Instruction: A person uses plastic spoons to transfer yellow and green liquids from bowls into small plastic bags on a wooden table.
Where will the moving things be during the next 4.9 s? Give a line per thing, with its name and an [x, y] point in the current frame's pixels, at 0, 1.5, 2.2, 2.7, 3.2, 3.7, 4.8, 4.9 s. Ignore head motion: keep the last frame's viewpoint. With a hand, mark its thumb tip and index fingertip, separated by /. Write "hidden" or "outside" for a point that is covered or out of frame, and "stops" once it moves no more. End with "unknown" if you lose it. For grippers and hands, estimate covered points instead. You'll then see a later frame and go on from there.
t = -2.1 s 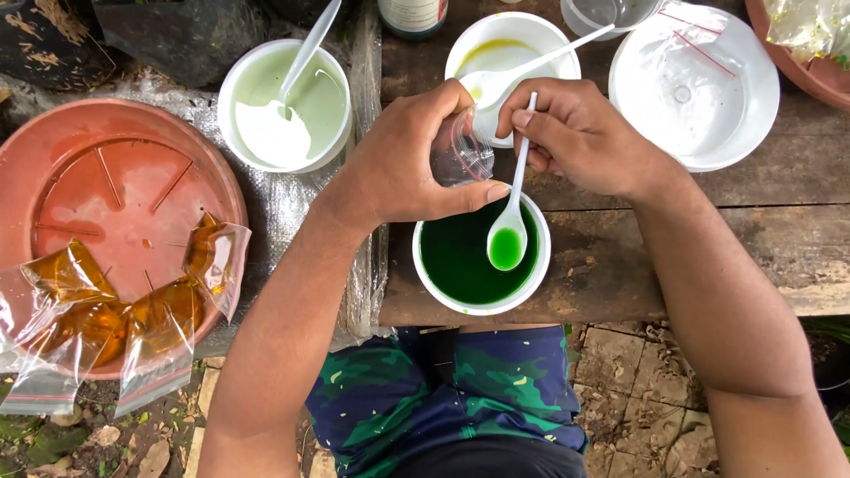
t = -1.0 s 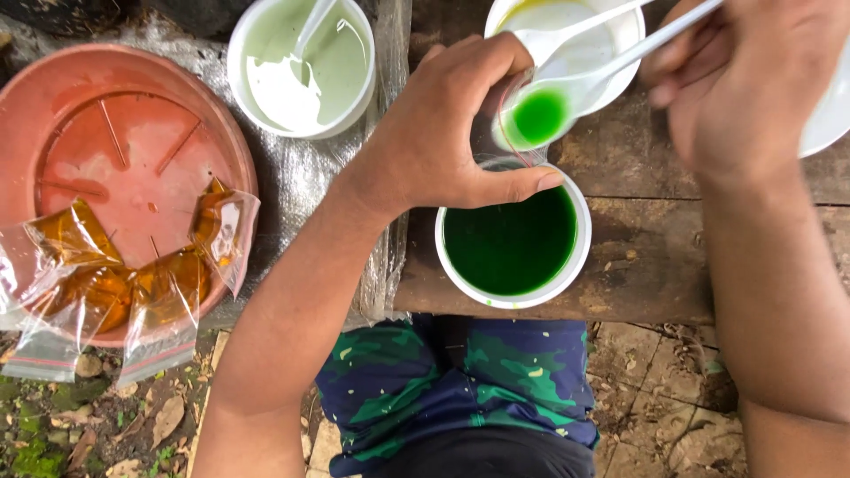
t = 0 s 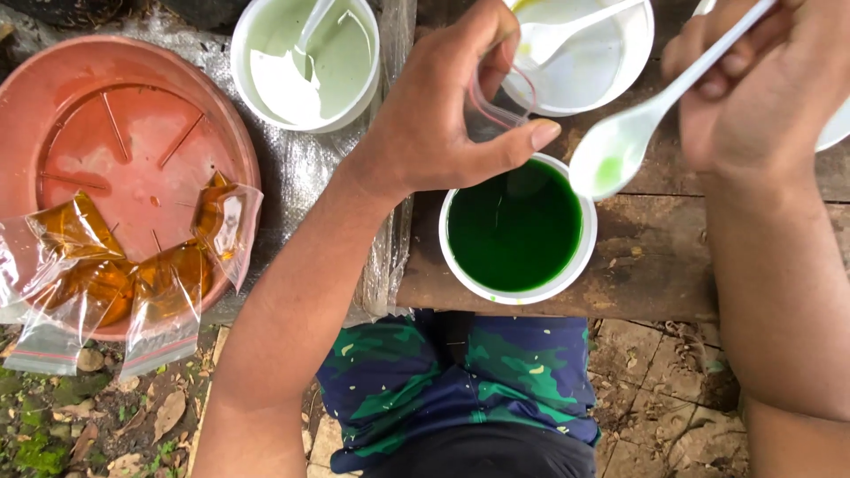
white plastic spoon: [661, 104] [556, 200] [627, 137] [634, 41] [612, 35] [623, 32] [537, 155] [534, 153]
small clear zip bag: [499, 101] [492, 87] [495, 100] [500, 96] [503, 96] [498, 89] [477, 79] [477, 79]
left hand: [552, 129]/[498, 81] [545, 120]/[498, 57] [558, 136]/[495, 63] [567, 137]/[512, 76] [567, 142]/[512, 63] [561, 125]/[499, 66] [532, 101]/[491, 54] [537, 100]/[491, 56]
right hand: outside/[749, 67] [558, 111]/[534, 126] outside/[633, 29] outside/[735, 19] outside outside [585, 63]/[549, 76] [585, 62]/[550, 74]

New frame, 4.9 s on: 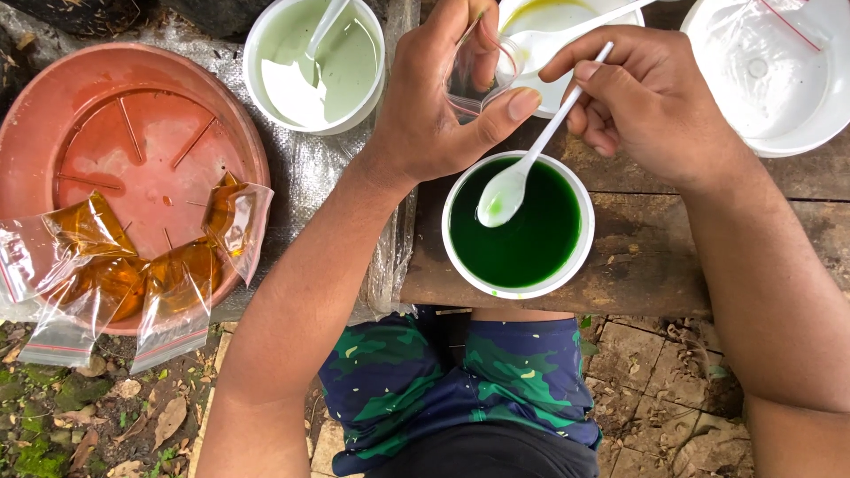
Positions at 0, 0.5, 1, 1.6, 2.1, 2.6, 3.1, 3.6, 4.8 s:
white plastic spoon: [534, 151] [539, 169] [598, 153] [613, 23] [594, 32] [658, 106] [549, 171] [530, 153] [617, 9]
small clear zip bag: [478, 77] [482, 76] [487, 86] [493, 97] [495, 91] [474, 72] [478, 76] [481, 75] [496, 92]
left hand: [534, 95]/[491, 56] [533, 95]/[493, 56] [548, 114]/[493, 63] [561, 123]/[518, 56] [554, 117]/[497, 66] [526, 90]/[489, 49] [533, 96]/[491, 52] [536, 96]/[491, 54] [555, 119]/[521, 53]
right hand: [581, 63]/[548, 76] [572, 81]/[534, 92] [631, 29]/[591, 56] outside/[705, 19] outside/[669, 12] outside/[713, 44] [575, 87]/[538, 102] [576, 68]/[540, 88] outside/[704, 18]

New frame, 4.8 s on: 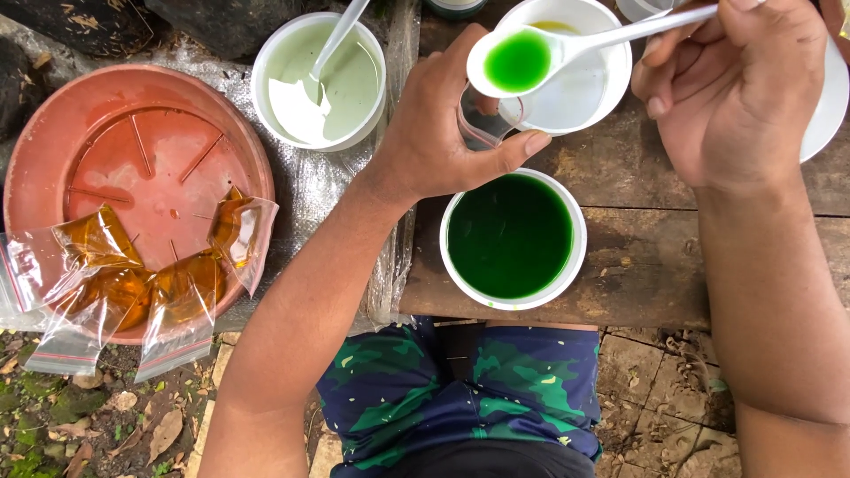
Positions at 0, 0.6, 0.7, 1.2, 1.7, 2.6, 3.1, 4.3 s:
white plastic spoon: [603, 39] [596, 48] [606, 45] [606, 175] [539, 174] [637, 129] [593, 51] [554, 184]
left hand: [546, 140]/[513, 79] [541, 134]/[493, 83] [540, 134]/[492, 80] [528, 124]/[486, 84] [529, 124]/[490, 82] [538, 131]/[492, 90] [542, 136]/[502, 79] [531, 123]/[488, 87]
right hand: outside/[684, 47] [716, 10]/[667, 38] [724, 0]/[676, 30] [616, 76]/[580, 88] [578, 91]/[541, 109] [713, 22]/[657, 31] [717, 11]/[660, 13] [582, 103]/[542, 121]

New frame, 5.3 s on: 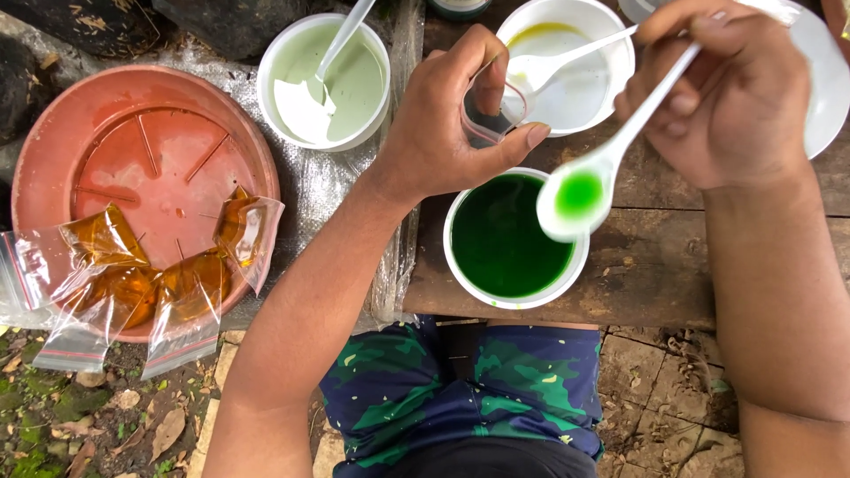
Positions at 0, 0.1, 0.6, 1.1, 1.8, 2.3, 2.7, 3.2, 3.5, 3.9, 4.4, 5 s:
white plastic spoon: [624, 137] [621, 106] [599, 35] [590, 49] [601, 181] [541, 182] [544, 173] [543, 171] [545, 169] [589, 141] [616, 28] [587, 45]
left hand: [544, 129]/[494, 93] [543, 139]/[499, 94] [547, 133]/[529, 64] [541, 135]/[507, 84] [538, 129]/[496, 92] [541, 131]/[496, 98] [534, 131]/[492, 98] [530, 130]/[492, 102] [533, 130]/[492, 101] [531, 131]/[490, 100] [537, 135]/[488, 100] [539, 133]/[501, 89]
right hand: [705, 27]/[645, 38] [723, 11]/[669, 13] [714, 12]/[675, 32] [717, 24]/[709, 26] [604, 86]/[581, 104] [579, 100]/[541, 126] [587, 97]/[548, 114] [587, 93]/[547, 111] [599, 84]/[555, 102] [672, 47]/[619, 44] outside [719, 16]/outside

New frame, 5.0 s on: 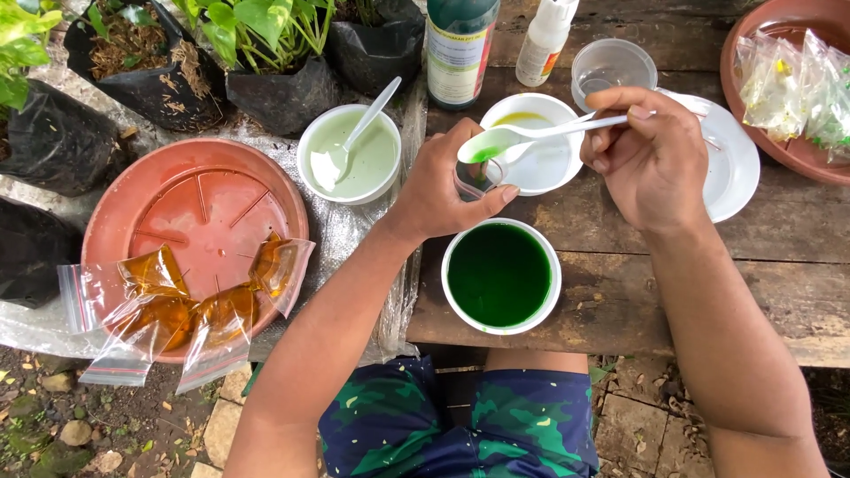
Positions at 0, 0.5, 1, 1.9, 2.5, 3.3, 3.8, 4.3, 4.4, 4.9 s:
white plastic spoon: [547, 131] [571, 140] [537, 245] [531, 235] [536, 232] [559, 169] [545, 142] [590, 166] [582, 195] [529, 244]
right hand: [634, 114]/[592, 102] [651, 101]/[618, 91] [551, 184]/[522, 195] [554, 173]/[522, 187] [557, 169]/[521, 186] [640, 112]/[600, 96] [626, 123]/[588, 102] [653, 104]/[617, 98] [626, 126]/[594, 128] [554, 176]/[523, 196]

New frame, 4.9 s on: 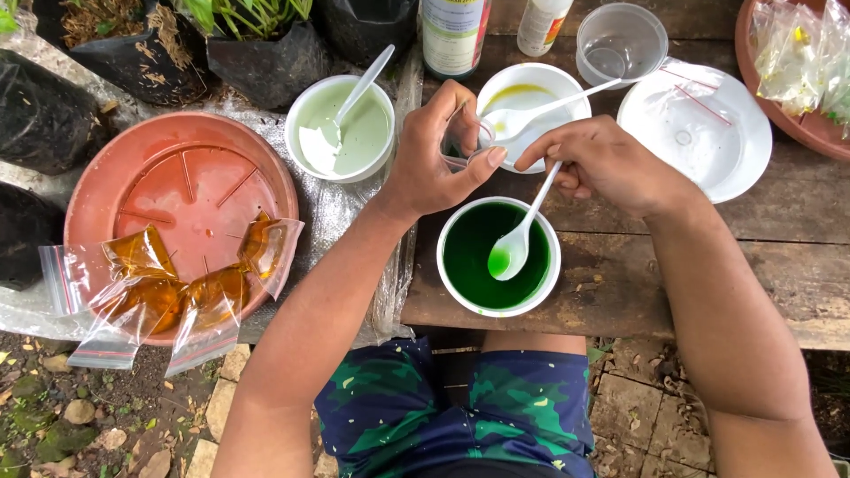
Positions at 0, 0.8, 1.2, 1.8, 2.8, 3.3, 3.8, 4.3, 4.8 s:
white plastic spoon: [526, 222] [523, 210] [549, 201] [545, 113] [573, 164] [525, 220] [515, 203] [540, 200] [550, 107]
right hand: [554, 149]/[521, 171] [558, 139]/[524, 161] [589, 121]/[551, 140] [637, 77]/[592, 70] [629, 92]/[586, 87] [562, 145]/[523, 169] [560, 142]/[521, 154] [593, 130]/[553, 140] [648, 81]/[608, 64]

